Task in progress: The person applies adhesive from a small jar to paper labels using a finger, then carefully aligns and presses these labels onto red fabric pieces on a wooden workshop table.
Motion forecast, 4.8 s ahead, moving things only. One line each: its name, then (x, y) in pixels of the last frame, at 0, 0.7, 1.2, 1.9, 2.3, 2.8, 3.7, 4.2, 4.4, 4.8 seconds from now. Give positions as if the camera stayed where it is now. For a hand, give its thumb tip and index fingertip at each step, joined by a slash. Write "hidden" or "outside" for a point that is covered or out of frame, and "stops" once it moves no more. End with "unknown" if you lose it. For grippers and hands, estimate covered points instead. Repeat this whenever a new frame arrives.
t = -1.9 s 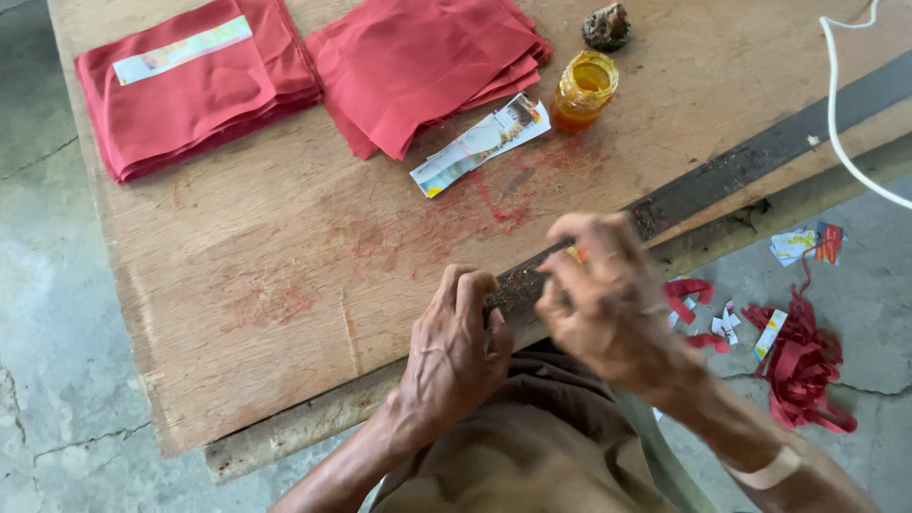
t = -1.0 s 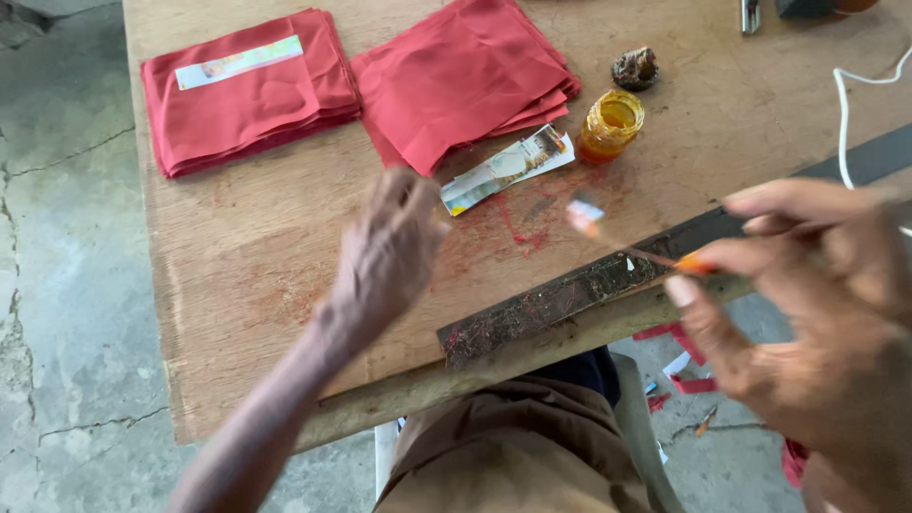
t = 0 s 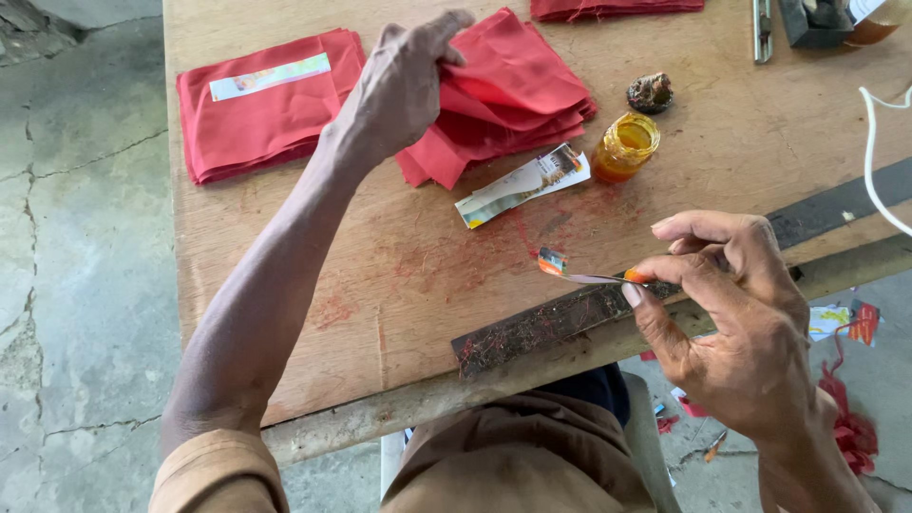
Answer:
paper label with green stripe: (587, 278) (590, 273) (559, 280) (511, 284) (492, 288) (485, 286) (313, 241) (305, 262) stops
red fabric piece: (492, 71) (468, 66) (352, 234) (304, 290) (321, 294) (291, 306) stops
left hand: (428, 58)/(467, 24) (426, 39)/(430, 26) (330, 331)/(335, 325) (249, 423)/(239, 357) (207, 304)/(185, 290) (234, 269)/(165, 230) (254, 287)/(250, 289) (261, 298)/(248, 303) (262, 295)/(251, 302) (269, 296)/(250, 298)
right hand: (631, 293)/(641, 269) (638, 287)/(655, 262) (611, 283)/(625, 262) (557, 283)/(570, 266) (536, 282)/(548, 265) (525, 279)/(536, 257) (400, 210)/(400, 202) (358, 234)/(366, 221) stops

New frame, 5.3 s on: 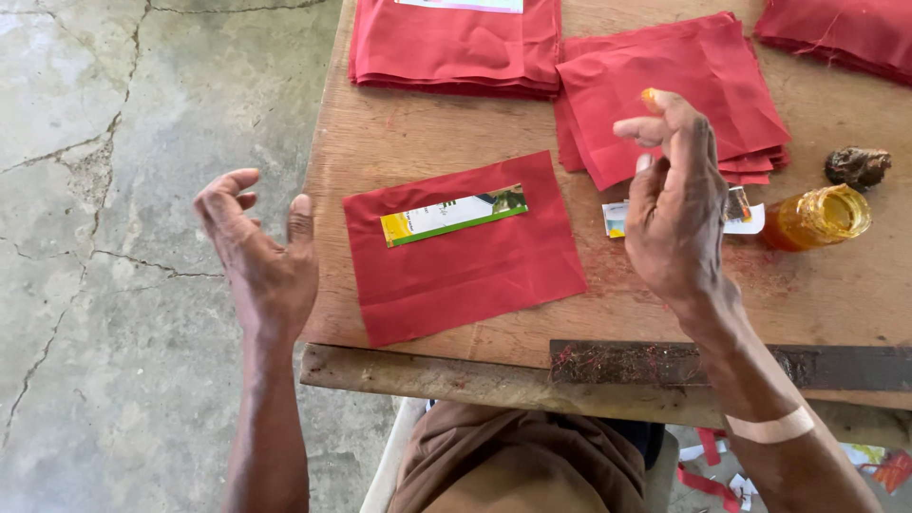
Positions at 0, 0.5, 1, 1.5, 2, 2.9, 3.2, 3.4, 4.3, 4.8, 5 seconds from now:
paper label with green stripe: (455, 214) (455, 214) (451, 216) (454, 218) (458, 215) (474, 223) (455, 237) (476, 222) (502, 173) (599, 180) (561, 164)
red fabric piece: (465, 251) (465, 251) (465, 251) (465, 251) (473, 256) (488, 285) (478, 275) (507, 282) (539, 217) (666, 226) (584, 200)
left hand: (311, 201)/(257, 174) (316, 212)/(256, 178) (390, 233)/(318, 170) (407, 234)/(329, 170) (443, 267)/(382, 207) (415, 229)/(388, 137) (465, 260)/(333, 72) (454, 229)/(358, 70) (427, 227)/(270, 40) (494, 192)/(485, 97) (464, 163)/(445, 91)
right hand: (649, 149)/(653, 101) (635, 181)/(651, 124) (453, 267)/(459, 195) (535, 244)/(560, 172) (533, 241)/(539, 178) (494, 240)/(486, 101) (489, 241)/(435, 120) (462, 254)/(436, 77) (630, 126)/(690, 21) (729, 160)/(777, 76) (698, 173)/(726, 84)

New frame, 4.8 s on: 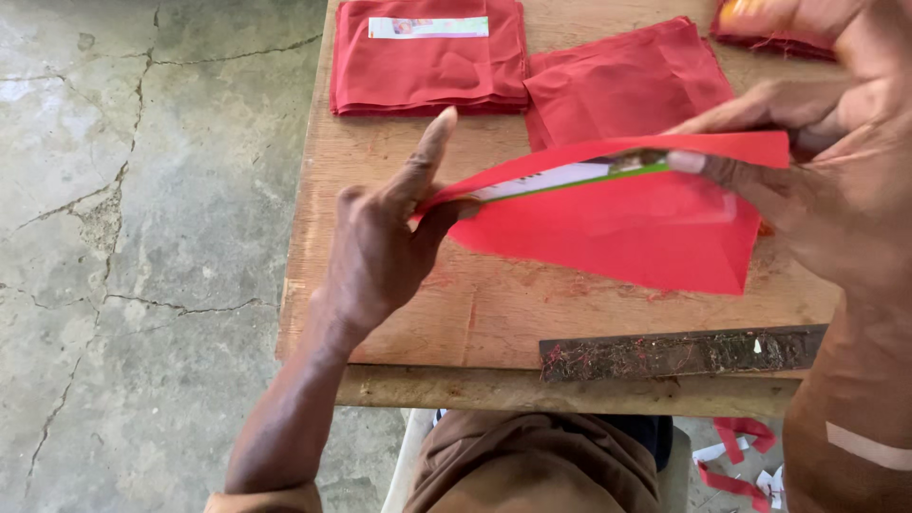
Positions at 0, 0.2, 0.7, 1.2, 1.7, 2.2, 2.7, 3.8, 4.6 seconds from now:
paper label with green stripe: (556, 177) (525, 165) (432, 16) (443, 11) stops
red fabric piece: (598, 211) (535, 194) (444, 30) (498, 28) stops
paper label with teal stripe: (653, 204) (653, 204) (653, 204) (653, 204) (653, 204) (713, 179) (729, 166) (745, 150) (763, 161)
left hand: (462, 198)/(441, 109) (433, 172)/(409, 107) (360, 9)/outside (410, 23)/outside (545, 73)/(548, 4) (643, 167)/(638, 162) (650, 195)/(648, 168) (663, 154)/(671, 147) (666, 177)/(705, 126)
right hand: (670, 147)/(702, 65) (656, 163)/(673, 77) (631, 116)/(665, 38) (839, 244)/(877, 194) (889, 266)/outside (856, 248)/(910, 191) (858, 243)/(903, 190) (809, 251)/(864, 173) (816, 241)/(899, 149)

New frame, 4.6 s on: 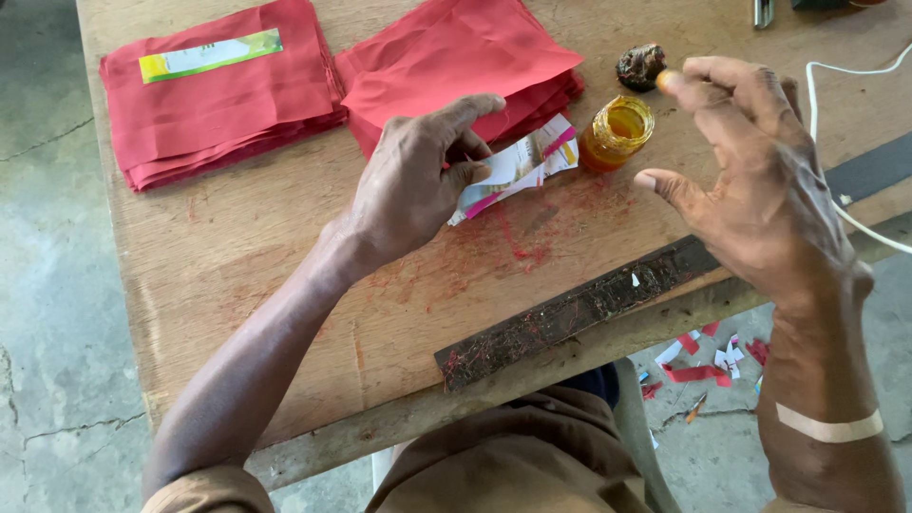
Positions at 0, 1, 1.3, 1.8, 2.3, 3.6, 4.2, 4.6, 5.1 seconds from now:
paper label with teal stripe: (506, 165) (476, 184) (482, 211) (490, 219) (544, 184) (534, 148) (613, 303) (618, 308) (623, 309)
left hand: (481, 170)/(495, 108) (420, 88)/(420, 54) (385, 33)/outside (470, 126)/(437, 32) (521, 177)/(525, 124) (516, 173)/(521, 139) (594, 301)/(608, 282) (591, 306)/(603, 286) (582, 295)/(594, 273)
right hand: (635, 190)/(670, 80) (516, 211)/(497, 66) (523, 212)/(499, 70) (535, 214)/(517, 74) (582, 167)/outside (652, 184)/(635, 129) (679, 333)/(710, 246) (646, 377)/(681, 270) (613, 391)/(631, 281)

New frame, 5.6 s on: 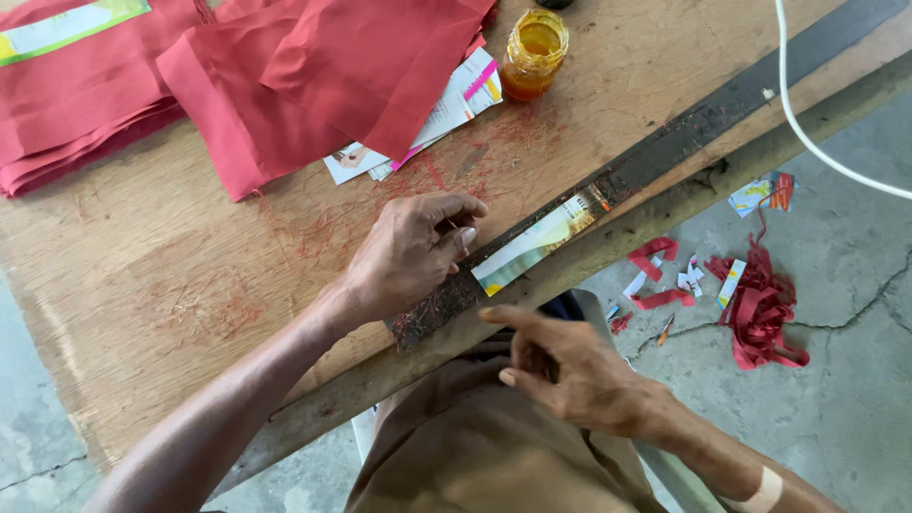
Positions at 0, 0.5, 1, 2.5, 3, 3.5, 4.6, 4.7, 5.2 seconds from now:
paper label with teal stripe: (539, 241) (539, 241) (539, 241) (527, 255) (573, 211) (625, 155) (530, 170) (532, 160) (515, 170)
red fabric piece: (378, 57) (378, 57) (378, 57) (378, 57) (378, 57) (378, 57) (352, 28) (341, 17) (344, 265)
left hand: (476, 229)/(483, 206) (473, 237)/(479, 216) (468, 237)/(475, 209) (490, 294)/(484, 278) (466, 281)/(461, 251) (467, 277)/(454, 254) (319, 8)/outside (336, 47)/outside (273, 285)/(227, 208)
right hand: (512, 374)/(497, 290) (588, 293)/(601, 180) (546, 332)/(506, 243) (502, 293)/(503, 249) (572, 213)/(578, 197) (652, 165)/(679, 144) (559, 183)/(571, 151) (567, 171)/(581, 139) (577, 168)/(606, 151)

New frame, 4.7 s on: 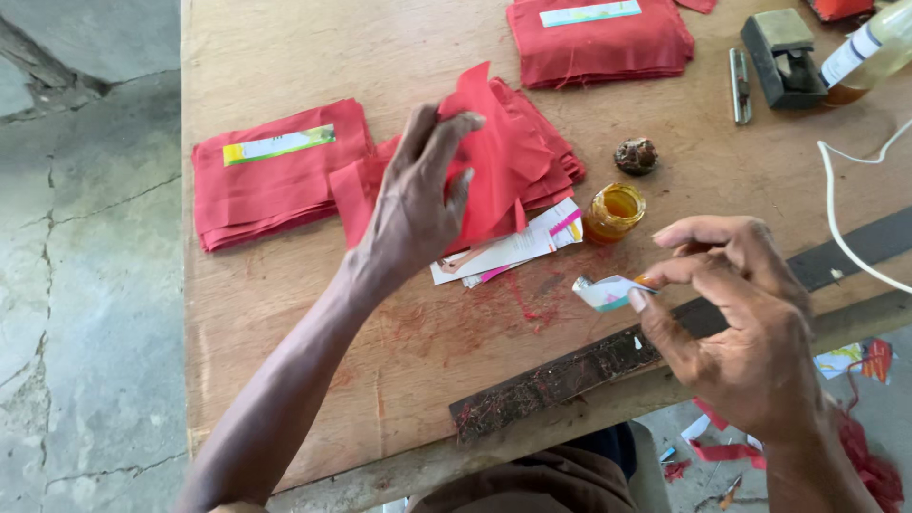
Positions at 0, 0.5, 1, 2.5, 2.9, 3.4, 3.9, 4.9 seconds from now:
paper label with teal stripe: (610, 292) (598, 298) (530, 286) (383, 318) (382, 316) (374, 315) stops
red fabric piece: (477, 160) (436, 338) (401, 356) (365, 356) (365, 356) (365, 356) (365, 356) (376, 346)
left hand: (465, 173)/(473, 118) (373, 341)/(354, 275) (346, 388)/(314, 319) (339, 336)/(322, 344) (338, 332)/(322, 342) (302, 323)/(269, 303) (284, 328)/(243, 303) (384, 341)/(324, 290)
right hand: (637, 302)/(652, 279) (647, 304)/(673, 297) (568, 283)/(594, 274) (446, 307)/(457, 301) (445, 305)/(457, 300) (517, 233)/(512, 199) (511, 283)/(511, 242) (457, 323)/(454, 260)

